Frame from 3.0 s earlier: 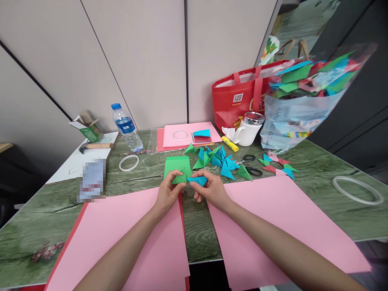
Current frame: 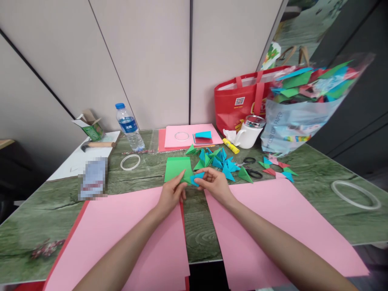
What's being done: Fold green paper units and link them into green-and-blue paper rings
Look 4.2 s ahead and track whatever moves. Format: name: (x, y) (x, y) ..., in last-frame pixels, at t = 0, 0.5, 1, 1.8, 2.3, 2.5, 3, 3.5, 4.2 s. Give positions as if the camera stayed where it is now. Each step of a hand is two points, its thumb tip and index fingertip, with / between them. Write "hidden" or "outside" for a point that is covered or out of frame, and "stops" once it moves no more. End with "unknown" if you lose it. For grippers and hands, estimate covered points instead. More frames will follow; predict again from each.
folded green paper unit: (187, 182) (187, 180) (187, 181) (184, 190) (184, 197) (181, 193) (179, 191) (176, 188) (176, 192)
folded blue paper unit: (196, 179) (197, 180) (196, 180) (192, 181) (189, 182) (185, 178) (183, 178) (177, 173) (182, 178)
folded green paper unit: (244, 175) (244, 175) (244, 175) (244, 175) (244, 175) (244, 175) (215, 175) (187, 176) (189, 180)
left hand: (187, 183)/(187, 170) (187, 184)/(187, 171) (188, 185)/(187, 171) (189, 185)/(187, 175) (191, 186)/(191, 186) (187, 181)/(187, 181) (182, 178)/(184, 181) (177, 174)/(179, 175) (182, 178)/(182, 183)
right hand: (195, 180)/(196, 174) (195, 181)/(197, 174) (195, 182)/(196, 175) (192, 181)/(192, 176) (196, 177)/(192, 176) (220, 165)/(214, 160) (228, 158)/(226, 157) (195, 184)/(190, 183) (189, 195)/(190, 179)

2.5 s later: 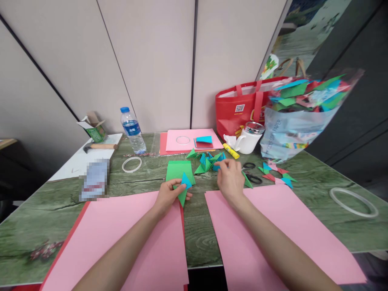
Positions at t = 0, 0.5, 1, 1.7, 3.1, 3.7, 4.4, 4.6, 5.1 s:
folded green paper unit: (182, 196) (180, 194) (177, 191) (178, 195) (181, 198) (182, 197) (180, 193) (181, 190) (181, 188)
folded blue paper unit: (186, 181) (185, 181) (178, 176) (183, 181) (187, 184) (186, 182) stops
folded green paper unit: (247, 180) (218, 180) (189, 179) (191, 183) (197, 179) (203, 175) (200, 176) stops
left hand: (188, 185)/(188, 184) (184, 181)/(186, 184) (178, 177)/(180, 178) (184, 182)/(183, 186) (187, 184)/(189, 186) (186, 182)/(186, 183) (183, 181)/(186, 180) stops
right hand: (221, 170)/(215, 164) (229, 162)/(226, 162) (196, 188)/(191, 186) (190, 198)/(192, 182) (194, 183)/(191, 179) (202, 174)/(200, 175) (198, 181)/(199, 174) (198, 182)/(199, 177) (198, 183)/(199, 177)

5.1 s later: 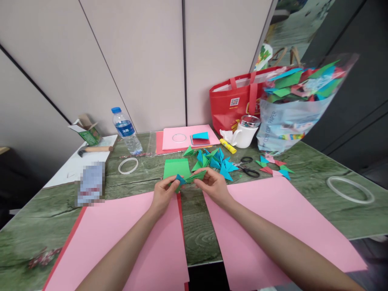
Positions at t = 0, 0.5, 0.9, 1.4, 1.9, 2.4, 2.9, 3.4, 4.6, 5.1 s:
folded green paper unit: (178, 188) (178, 189) (178, 192) (178, 193) (176, 191) (172, 188) (172, 187) (170, 186) (172, 186) (173, 187)
folded green paper unit: (195, 176) (195, 176) (195, 176) (196, 176) (198, 178) (195, 183) (193, 181) (191, 184) (198, 178) (200, 177)
left hand: (180, 181)/(183, 178) (181, 181)/(184, 178) (181, 182)/(185, 177) (182, 183)/(186, 177) (184, 184)/(185, 178) (185, 187)/(181, 170) (183, 184)/(182, 179) (181, 184)/(177, 181) (182, 184)/(179, 182) (184, 185)/(180, 182)
right hand: (195, 181)/(195, 176) (195, 180)/(195, 175) (194, 181)/(195, 175) (195, 181)/(196, 175) (194, 183)/(197, 176) (193, 185)/(188, 181) (193, 186)/(187, 177) (193, 188)/(193, 188) (194, 182)/(197, 176) (194, 182)/(197, 175)

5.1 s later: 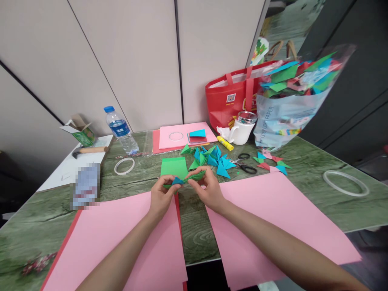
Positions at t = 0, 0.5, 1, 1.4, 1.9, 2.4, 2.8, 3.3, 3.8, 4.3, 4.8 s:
folded green paper unit: (170, 187) (173, 191) (173, 192) (173, 195) (175, 199) (176, 200) (176, 200) (188, 204) (192, 208) (183, 207) (185, 211)
folded blue paper unit: (178, 181) (178, 181) (179, 181) (178, 180) (182, 184) (182, 185) (182, 185) (186, 190) (183, 198) (177, 195) (180, 198)
folded green paper unit: (196, 176) (196, 176) (195, 177) (191, 178) (191, 181) (190, 182) (190, 182) (192, 181) (184, 186) (179, 184) (182, 186)
folded blue paper unit: (222, 171) (222, 171) (222, 171) (222, 171) (222, 171) (222, 171) (222, 171) (222, 171) (222, 171) (211, 175) (200, 179)
left hand: (180, 184)/(176, 181) (181, 185)/(177, 182) (182, 184)/(180, 183) (176, 179)/(178, 179) (182, 183)/(188, 190) (183, 184)/(189, 190) (183, 184)/(189, 188) (179, 181)/(185, 188) (185, 186)/(180, 193) (182, 182)/(179, 186) (184, 185)/(181, 190)
right hand: (190, 181)/(194, 174) (189, 181)/(194, 175) (189, 182)/(190, 175) (191, 179)/(189, 176) (188, 183)/(189, 179) (188, 186)/(188, 180) (187, 184)/(188, 181) (191, 177)/(194, 171) (191, 178)/(188, 179) (215, 173)/(210, 166) (198, 169)/(199, 166)

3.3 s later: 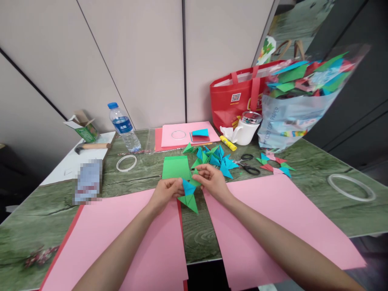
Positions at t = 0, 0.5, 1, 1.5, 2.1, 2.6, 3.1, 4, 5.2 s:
folded green paper unit: (190, 203) (194, 207) (185, 205) (188, 210) (189, 206) (186, 203) (180, 204) stops
folded blue paper unit: (189, 188) (185, 196) (179, 193) (182, 196) (182, 193) (179, 191) stops
folded green paper unit: (195, 179) (187, 185) (181, 182) (185, 185) (183, 182) stops
folded blue paper unit: (226, 171) (226, 171) (214, 174) (203, 178) (191, 174) (193, 173) (187, 178) (193, 172) (194, 172)
left hand: (182, 179)/(188, 186) (187, 184)/(182, 191) (184, 181)/(181, 184) (186, 183)/(183, 189) (183, 182)/(181, 187) (180, 178)/(182, 180) stops
right hand: (194, 176)/(196, 170) (194, 176)/(190, 177) (217, 172)/(212, 165) (201, 168)/(202, 165) (191, 180)/(192, 173) (196, 173)/(195, 168) (194, 179)/(191, 178) (198, 172)/(199, 169) (196, 175)/(201, 169)

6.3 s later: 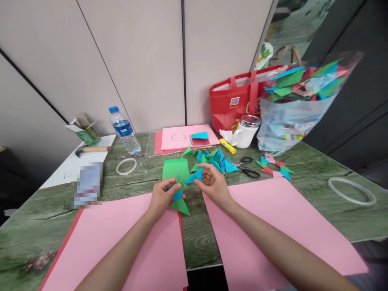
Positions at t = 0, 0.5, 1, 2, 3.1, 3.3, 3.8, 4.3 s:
folded green paper unit: (181, 206) (180, 208) (179, 208) (182, 211) (184, 213) (183, 213) (183, 212) (198, 217)
folded blue paper unit: (177, 195) (177, 195) (176, 196) (178, 199) (180, 201) (179, 201) (180, 200) (186, 209)
folded green paper unit: (181, 184) (181, 185) (181, 186) (183, 187) (184, 188) (183, 189) (184, 188) (185, 196)
folded blue paper unit: (195, 176) (195, 177) (194, 178) (192, 181) (192, 182) (192, 182) (191, 182) (189, 184)
left hand: (183, 185)/(180, 186) (183, 185)/(181, 185) (183, 185)/(181, 187) (187, 189)/(178, 188) (189, 191)/(185, 194) (189, 192)/(185, 194) (189, 191)/(187, 195) (186, 188)/(188, 185)
right hand: (196, 181)/(198, 166) (196, 182)/(196, 166) (194, 184)/(193, 167) (194, 184)/(196, 177) (192, 184)/(198, 184) (192, 186)/(199, 185) (191, 185)/(199, 185) (190, 185)/(192, 183)

